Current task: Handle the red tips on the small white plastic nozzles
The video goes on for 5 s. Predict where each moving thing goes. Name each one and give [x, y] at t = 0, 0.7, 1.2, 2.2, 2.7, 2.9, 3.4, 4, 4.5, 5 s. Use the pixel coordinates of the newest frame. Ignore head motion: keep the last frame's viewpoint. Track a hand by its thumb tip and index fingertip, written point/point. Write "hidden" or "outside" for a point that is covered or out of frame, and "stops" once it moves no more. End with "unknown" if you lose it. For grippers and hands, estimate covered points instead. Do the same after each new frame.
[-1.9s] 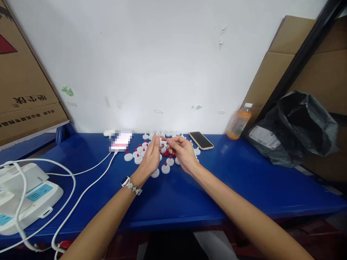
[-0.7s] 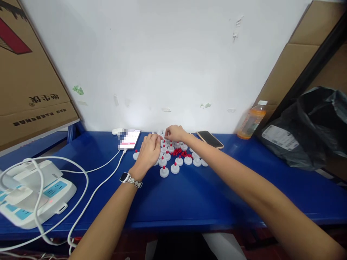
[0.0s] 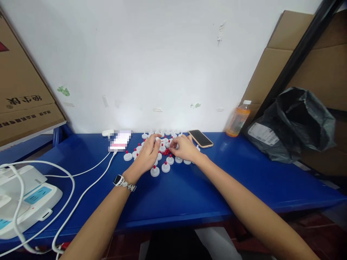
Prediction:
small white plastic nozzle: [158, 140] [159, 142] [159, 141] [159, 139] [161, 140] [160, 139] [164, 134] [155, 135] hidden hidden
small white plastic nozzle: hidden hidden hidden hidden hidden hidden hidden hidden [148, 139] [155, 139]
small red tip: hidden hidden [170, 148] [168, 137] [167, 136] [165, 137] [170, 132] hidden hidden hidden
left hand: [161, 140]/[162, 137] [162, 141]/[164, 140] [162, 140]/[163, 139] [161, 138]/[164, 139] [162, 139]/[166, 141] [161, 138]/[165, 142] [157, 136]/[160, 134] [148, 142]/[149, 144] [145, 141]/[145, 139] [158, 140]/[161, 141]
right hand: [169, 148]/[171, 149] [170, 153]/[172, 153] [172, 150]/[173, 152] [169, 137]/[171, 140] [168, 135]/[171, 139] [167, 137]/[172, 140] [170, 131]/[174, 134] [159, 138]/[158, 139] [150, 137]/[150, 137] [166, 151]/[168, 153]

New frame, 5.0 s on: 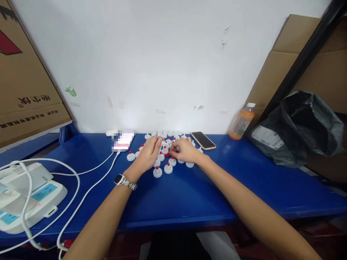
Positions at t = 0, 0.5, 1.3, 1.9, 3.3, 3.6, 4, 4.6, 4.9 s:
small white plastic nozzle: [159, 139] [162, 141] [162, 141] [163, 142] [171, 132] [172, 134] [165, 134] hidden hidden
left hand: [162, 140]/[165, 142] [163, 141]/[166, 143] [164, 140]/[166, 143] [165, 141]/[166, 145] [163, 138]/[163, 132] [160, 143]/[161, 147] [161, 145]/[162, 149] [164, 145]/[162, 137] [166, 144]/[167, 140]
right hand: [170, 152]/[172, 154] [171, 153]/[173, 155] [173, 144]/[172, 145] [174, 158]/[176, 159] [175, 128]/[179, 132] [175, 131]/[174, 133] [168, 133]/[170, 134] [166, 132]/[167, 134] [172, 144]/[172, 149]

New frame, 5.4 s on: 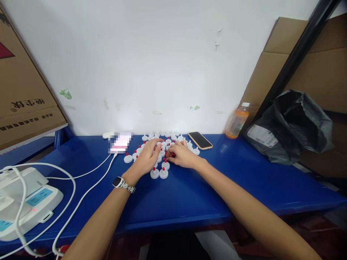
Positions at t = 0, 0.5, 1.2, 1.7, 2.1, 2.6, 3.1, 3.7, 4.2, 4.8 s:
small white plastic nozzle: [159, 144] [162, 144] [163, 139] [160, 138] hidden hidden hidden hidden hidden hidden
small white plastic nozzle: hidden hidden hidden hidden [152, 141] [158, 142] [157, 144] [159, 142] [163, 141] [171, 138]
small red tip: [166, 157] [166, 142] [167, 136] hidden hidden hidden hidden hidden hidden hidden
small red tip: hidden hidden hidden hidden hidden hidden [164, 159] [164, 142] [167, 139] hidden
left hand: [161, 144]/[164, 142] [161, 143]/[166, 142] [159, 139]/[160, 132] [149, 141]/[152, 143] [146, 142]/[148, 144] [160, 144]/[160, 137] [162, 145]/[161, 141] [164, 143]/[164, 143] [164, 139]/[166, 144] [167, 145]/[168, 145]
right hand: [167, 158]/[169, 159] [168, 142]/[171, 144] [167, 133]/[173, 138] [161, 136]/[161, 137] [152, 138]/[154, 137] [164, 138]/[164, 145] [164, 161]/[164, 160] [166, 141]/[167, 143] [167, 137]/[172, 142] [173, 134]/[173, 135]

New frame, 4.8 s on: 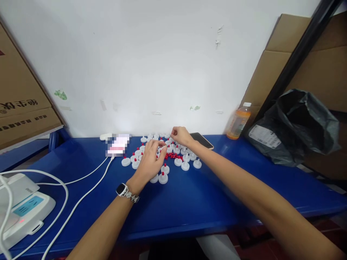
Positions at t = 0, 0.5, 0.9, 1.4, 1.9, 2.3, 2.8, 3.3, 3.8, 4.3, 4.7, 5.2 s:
small white plastic nozzle: hidden hidden [177, 141] [168, 146] [162, 147] [162, 146] [163, 145] [163, 140] [168, 135] [173, 138] [177, 141] hidden
small red tip: hidden hidden hidden hidden [171, 156] [170, 147] [169, 144] [168, 139] hidden hidden hidden hidden
left hand: [166, 148]/[167, 147] [168, 149]/[168, 150] [167, 149]/[168, 150] [170, 151]/[169, 142] [165, 148]/[167, 143] [164, 146]/[166, 143] [165, 145]/[167, 144] [164, 141]/[167, 136] [165, 147]/[162, 140] [167, 149]/[166, 146] [169, 151]/[168, 150] [168, 151]/[167, 152]
right hand: [173, 136]/[173, 136] [171, 139]/[171, 140] [177, 137]/[177, 138] [172, 140]/[172, 142] [172, 158]/[174, 158] [169, 150]/[170, 150] [171, 143]/[171, 145] [170, 137]/[173, 141] [170, 132]/[169, 133] [177, 135]/[176, 136] [180, 139]/[178, 139] [170, 141]/[173, 141]

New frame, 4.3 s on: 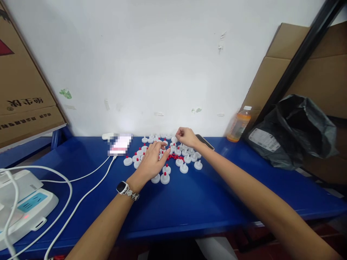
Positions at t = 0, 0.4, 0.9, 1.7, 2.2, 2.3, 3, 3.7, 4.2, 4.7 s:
small white plastic nozzle: hidden hidden hidden hidden [172, 136] [173, 136] [164, 145] stops
left hand: [169, 150]/[168, 147] [171, 152]/[170, 151] [170, 151]/[169, 152] [170, 151]/[169, 153] [169, 150]/[167, 154] [169, 149]/[167, 154] [168, 148]/[167, 142] [165, 146]/[164, 145] [165, 143]/[165, 146] [163, 143]/[165, 143]
right hand: [178, 136]/[177, 137] [181, 141]/[179, 140] [171, 142]/[174, 142] [169, 144]/[171, 142] [172, 134]/[171, 134] [174, 134]/[173, 133] [170, 144]/[171, 150] [171, 147]/[172, 149] [170, 143]/[172, 145] [168, 142]/[174, 145]

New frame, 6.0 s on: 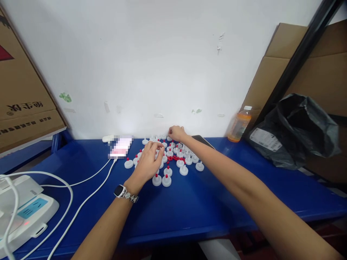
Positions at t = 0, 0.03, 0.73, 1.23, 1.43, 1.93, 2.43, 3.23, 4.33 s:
small white plastic nozzle: hidden hidden [159, 145] [159, 144] [160, 145] [160, 146] [163, 147] [167, 148] [173, 137]
small red tip: hidden hidden hidden hidden hidden [173, 163] [173, 149] [172, 145] hidden
left hand: [163, 149]/[164, 149] [163, 149]/[164, 149] [160, 144]/[164, 144] [161, 144]/[165, 146] [162, 145]/[165, 146] [163, 145]/[166, 148] [165, 146]/[167, 147] [170, 146]/[172, 148] [171, 155]/[167, 162]
right hand: [170, 134]/[169, 135] [170, 134]/[169, 135] [172, 158]/[171, 158] [169, 164]/[170, 162] [172, 163]/[172, 163] [173, 166]/[174, 163] [174, 149]/[175, 151] [173, 145]/[179, 151] [173, 134]/[173, 134]

